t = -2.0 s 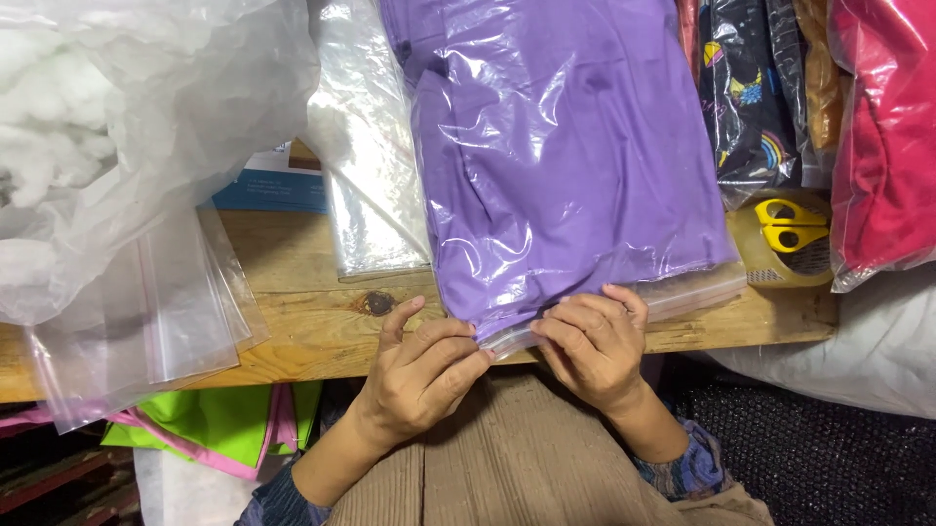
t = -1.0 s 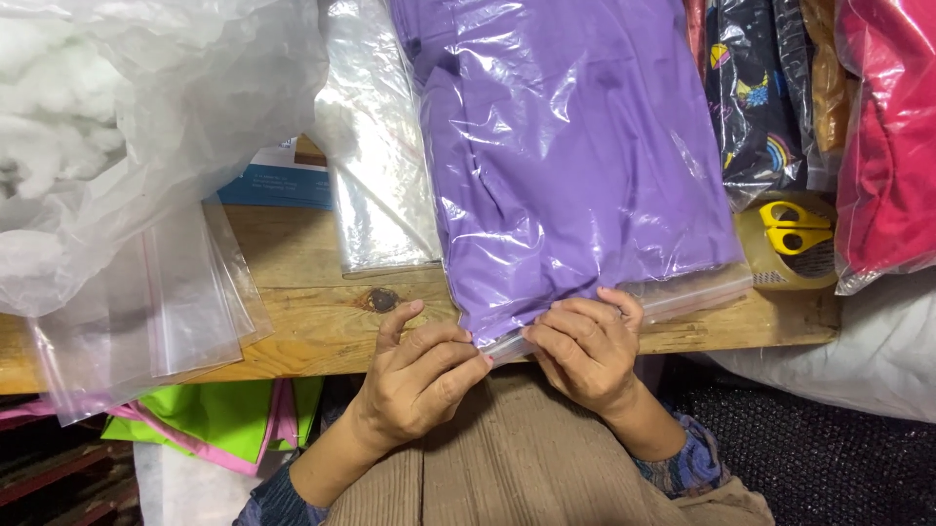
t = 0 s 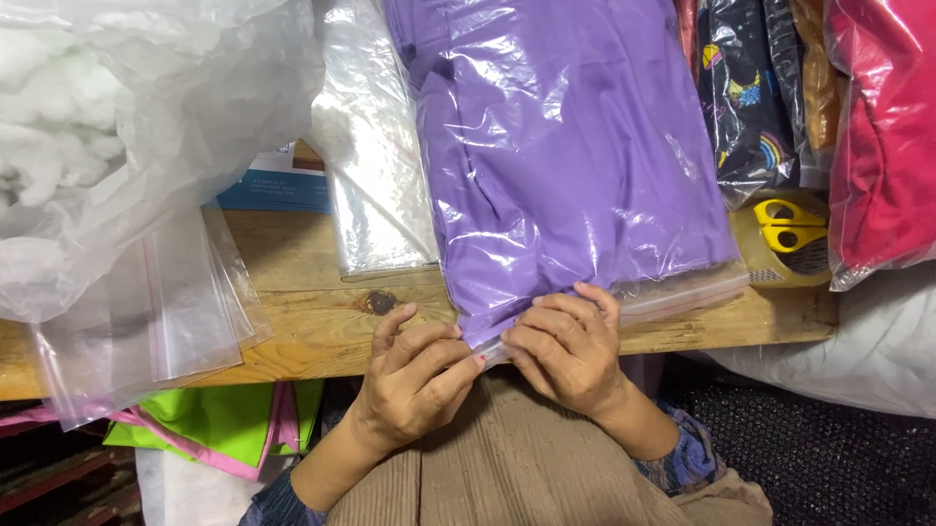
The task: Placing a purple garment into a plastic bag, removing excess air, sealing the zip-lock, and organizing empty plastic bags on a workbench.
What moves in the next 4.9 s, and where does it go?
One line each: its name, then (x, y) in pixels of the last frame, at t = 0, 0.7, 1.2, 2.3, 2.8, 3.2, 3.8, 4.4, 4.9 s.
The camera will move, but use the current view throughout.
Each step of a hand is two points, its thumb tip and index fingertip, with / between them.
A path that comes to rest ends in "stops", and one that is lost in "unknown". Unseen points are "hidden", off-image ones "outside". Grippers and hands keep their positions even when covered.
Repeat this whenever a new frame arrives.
purple garment in a clear zip-lock bag: (567, 149) (568, 155) (543, 150) (546, 145) (537, 145) (540, 156) (543, 152) (566, 147) (583, 155)
left hand: (470, 359)/(477, 363) (453, 365)/(455, 372) (393, 338)/(374, 342) (543, 300)/(534, 322) (545, 304)/(532, 326) (520, 313)/(507, 332) (519, 328)/(519, 332) (508, 316)/(506, 324) (507, 352)/(495, 355)
right hand: (507, 338)/(511, 333) (498, 347)/(491, 343) (595, 303)/(596, 305) (614, 309)/(619, 311) (678, 308)/(685, 312) (900, 419)/(883, 424) (554, 333)/(552, 335) (574, 321)/(583, 315) (541, 338)/(558, 317)

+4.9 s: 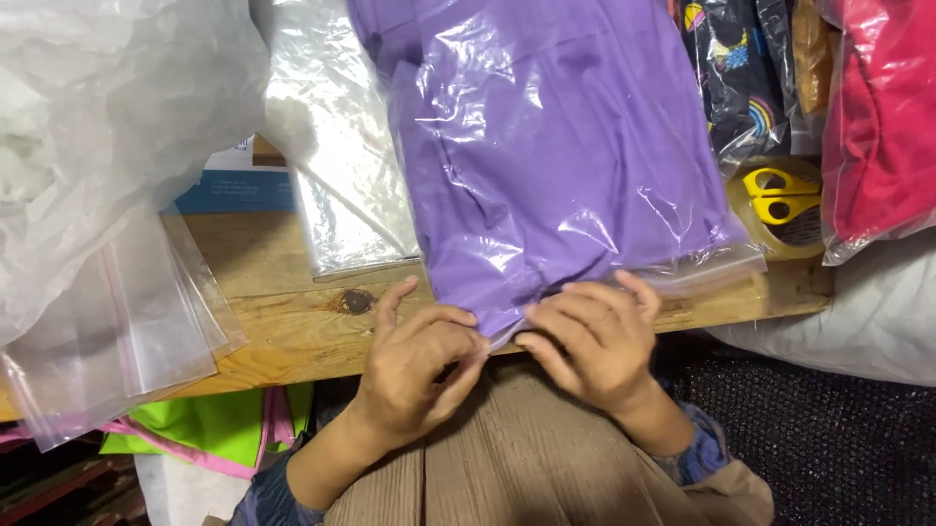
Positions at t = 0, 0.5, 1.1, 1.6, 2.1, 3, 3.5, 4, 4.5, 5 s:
purple garment in a clear zip-lock bag: (553, 134) (550, 141) (544, 140) (546, 138) (551, 132) (529, 124) (517, 130) (478, 154) (487, 106) (521, 142)
left hand: (484, 348)/(470, 353) (465, 362)/(460, 358) (468, 359)/(467, 357) (462, 357)/(461, 351) (449, 356)/(446, 351) (527, 302)/(514, 321) (502, 310)/(506, 312) (432, 327)/(430, 324) (411, 241)/(313, 269) (353, 134)/(82, 10)
right hand: (521, 331)/(537, 308) (514, 332)/(522, 321) (482, 362)/(482, 353) (485, 351)/(481, 348) (500, 333)/(502, 343) (548, 319)/(536, 319) (585, 315)/(592, 318) (835, 325)/(859, 339) (634, 86)/(624, 87) outside

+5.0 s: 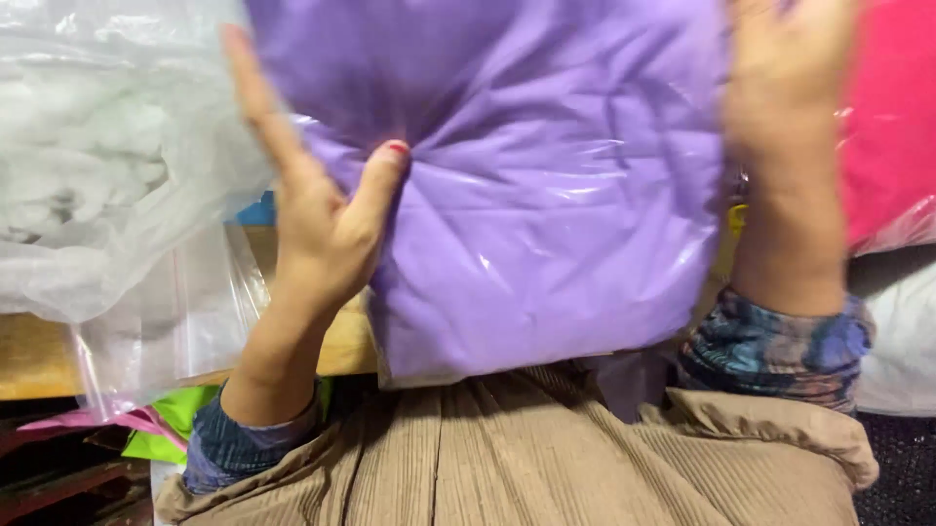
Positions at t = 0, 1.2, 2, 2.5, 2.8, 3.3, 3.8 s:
purple garment in a clear zip-lock bag: (526, 161) (497, 172) (501, 174) (498, 163) (499, 166) (513, 222) (510, 223)
left hand: (399, 147)/(240, 51) (503, 169)/(477, 98) (511, 202)/(475, 129) (488, 109)/(458, 50) (405, 164)/(358, 101) (435, 221)/(381, 124) (433, 244)/(359, 177)
right hand: (718, 56)/(737, 29) (500, 145)/(523, 80) (533, 173)/(545, 106) (532, 102)/(538, 57) (610, 155)/(639, 115) (624, 194)/(643, 120) (614, 187)/(636, 141)

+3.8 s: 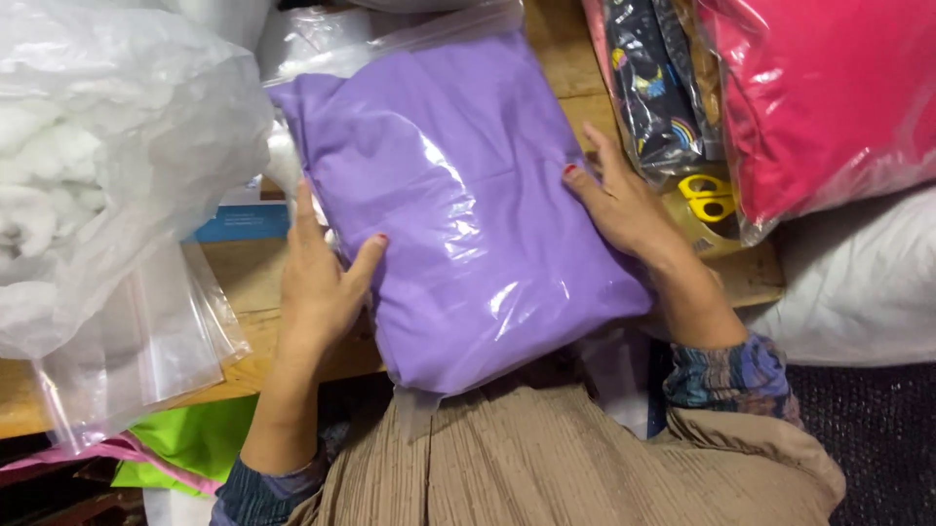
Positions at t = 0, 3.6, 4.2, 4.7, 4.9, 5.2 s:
left hand: (389, 241)/(307, 180) (589, 338)/(580, 233) (291, 339)/(254, 301) (309, 218)/(243, 156) unknown
right hand: (563, 166)/(584, 118) (607, 359)/(594, 270) (268, 367)/(201, 350) (294, 224)/(239, 161) (317, 151)/(283, 82) (345, 186)/(328, 132)

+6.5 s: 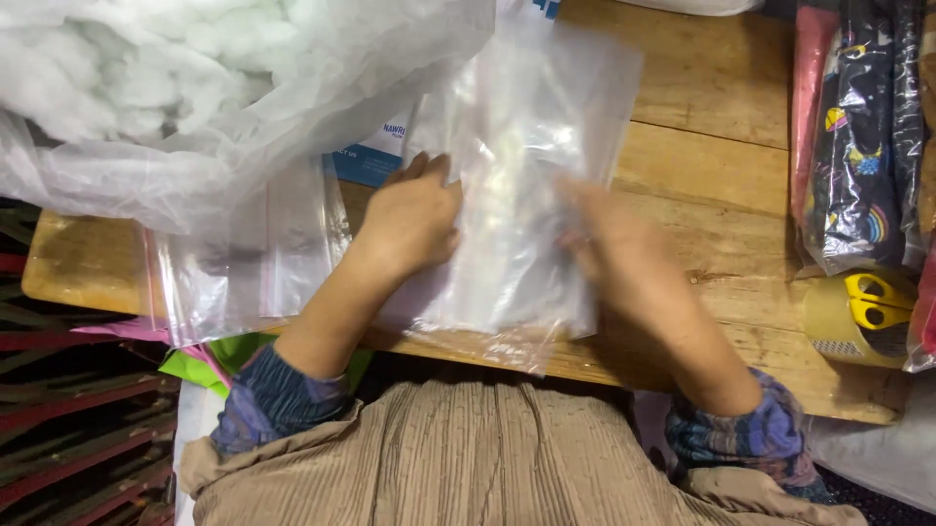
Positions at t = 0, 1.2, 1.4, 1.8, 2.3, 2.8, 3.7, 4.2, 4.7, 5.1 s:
stack of large clear plastic bags: (512, 197) (487, 193) (490, 196) (491, 192) (497, 171) (464, 214) (478, 168) stops
left hand: (455, 235)/(453, 199) (522, 173)/(504, 133) (525, 178)/(505, 133) (526, 182)/(508, 145) (480, 146)/(460, 96) (422, 140)/(459, 113) (181, 82)/(132, 44) unknown
right hand: (558, 236)/(557, 187) (481, 248)/(476, 190) (482, 248)/(474, 197) (488, 254)/(480, 195) (502, 201)/(492, 151) (495, 173)/(479, 153) unknown

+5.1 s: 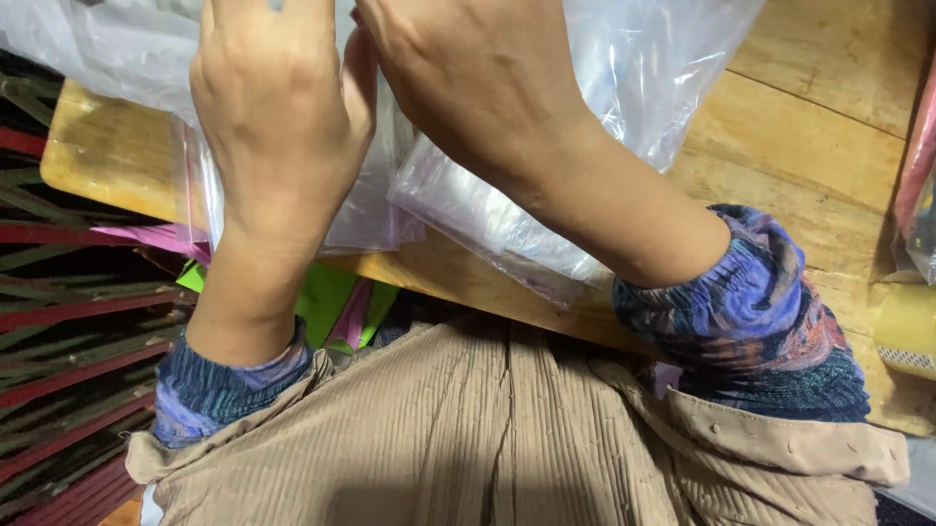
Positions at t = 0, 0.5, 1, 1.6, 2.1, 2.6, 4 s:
pink and lime green fabric: (336, 304) (336, 304) (215, 310) (291, 304) (53, 472) (708, 182) (668, 157)
left hand: (341, 31)/outside (291, 325)/(292, 297) (315, 346)/(286, 301) (346, 357)/(325, 303) (124, 335)/(89, 316) outside (724, 142)/(720, 143)
right hand: (401, 25)/(391, 37) (292, 340)/(295, 344) (299, 319)/(295, 317) (362, 326)/(357, 322) (249, 443)/(279, 390) outside (785, 198)/(752, 175)

